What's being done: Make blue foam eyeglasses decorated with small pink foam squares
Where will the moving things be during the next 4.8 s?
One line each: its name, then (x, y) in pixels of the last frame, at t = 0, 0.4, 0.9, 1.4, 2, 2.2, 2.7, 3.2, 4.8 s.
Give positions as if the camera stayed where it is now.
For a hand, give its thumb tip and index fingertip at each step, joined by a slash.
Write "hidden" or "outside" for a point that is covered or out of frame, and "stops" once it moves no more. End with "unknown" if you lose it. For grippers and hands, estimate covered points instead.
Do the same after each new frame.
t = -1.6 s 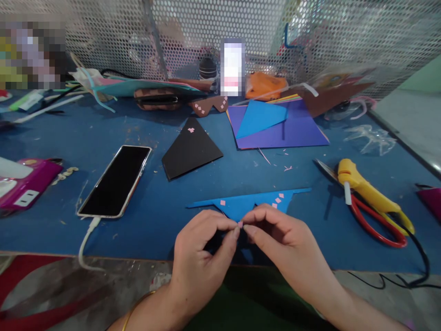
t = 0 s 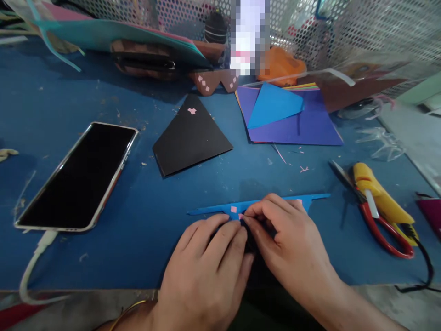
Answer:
right hand: (247, 215)/(247, 224) (247, 215)/(247, 224) (248, 213)/(248, 217) (272, 230)/(248, 217) (273, 233)/(248, 221) (281, 231)/(253, 217) (275, 231)/(248, 220) (269, 231)/(244, 224) (431, 241)/outside

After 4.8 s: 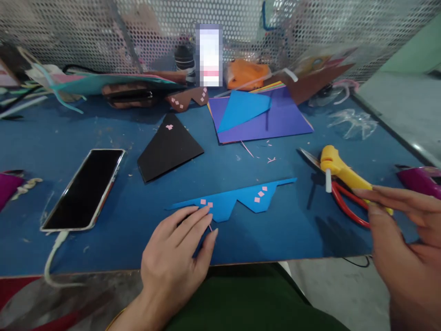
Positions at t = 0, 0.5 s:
right hand: (369, 207)/(375, 185) (338, 182)/(343, 167)

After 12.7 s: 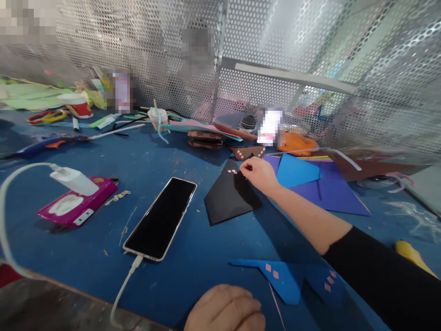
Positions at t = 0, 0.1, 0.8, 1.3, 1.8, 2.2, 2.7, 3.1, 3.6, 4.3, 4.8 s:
small pink foam square: (235, 172) (235, 171) (236, 172) (258, 210) (327, 330) outside outside outside outside outside outside
right hand: (238, 170)/(240, 164) (236, 171)/(239, 165) (234, 171)/(236, 166) (262, 190)/(266, 185) (344, 330)/(350, 330) (340, 330)/outside outside outside outside outside outside

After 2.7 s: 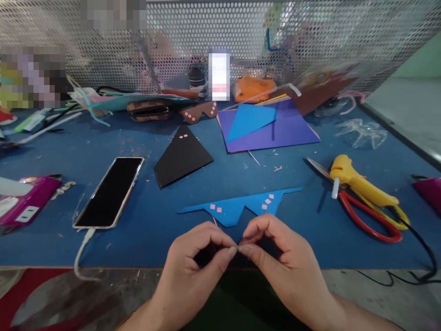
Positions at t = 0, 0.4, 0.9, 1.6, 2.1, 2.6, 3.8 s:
small pink foam square: (238, 247) (237, 248) (238, 246) (235, 245) (238, 243) (226, 215) (224, 214)
left hand: (231, 244)/(236, 256) (230, 245)/(235, 259) (230, 246)/(236, 255) (230, 239)/(231, 252) (222, 237)/(232, 242) (220, 241)/(226, 227) (221, 238)/(225, 229)
right hand: (243, 242)/(245, 242) (242, 243)/(246, 244) (243, 241)/(245, 240) (257, 253)/(240, 258) (255, 252)/(243, 254) (231, 218)/(227, 227) (236, 205)/(218, 215)

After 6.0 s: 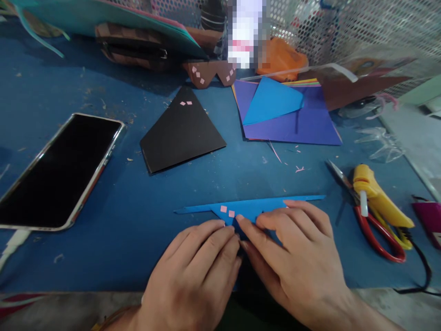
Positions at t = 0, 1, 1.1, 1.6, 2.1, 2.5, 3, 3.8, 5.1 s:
right hand: (249, 235)/(237, 222) (252, 244)/(238, 223) (250, 246)/(236, 223) (256, 246)/(238, 224) (263, 241)/(243, 223) (253, 249)/(237, 222) (263, 249)/(243, 226) (266, 249)/(244, 226) (269, 255)/(247, 228)

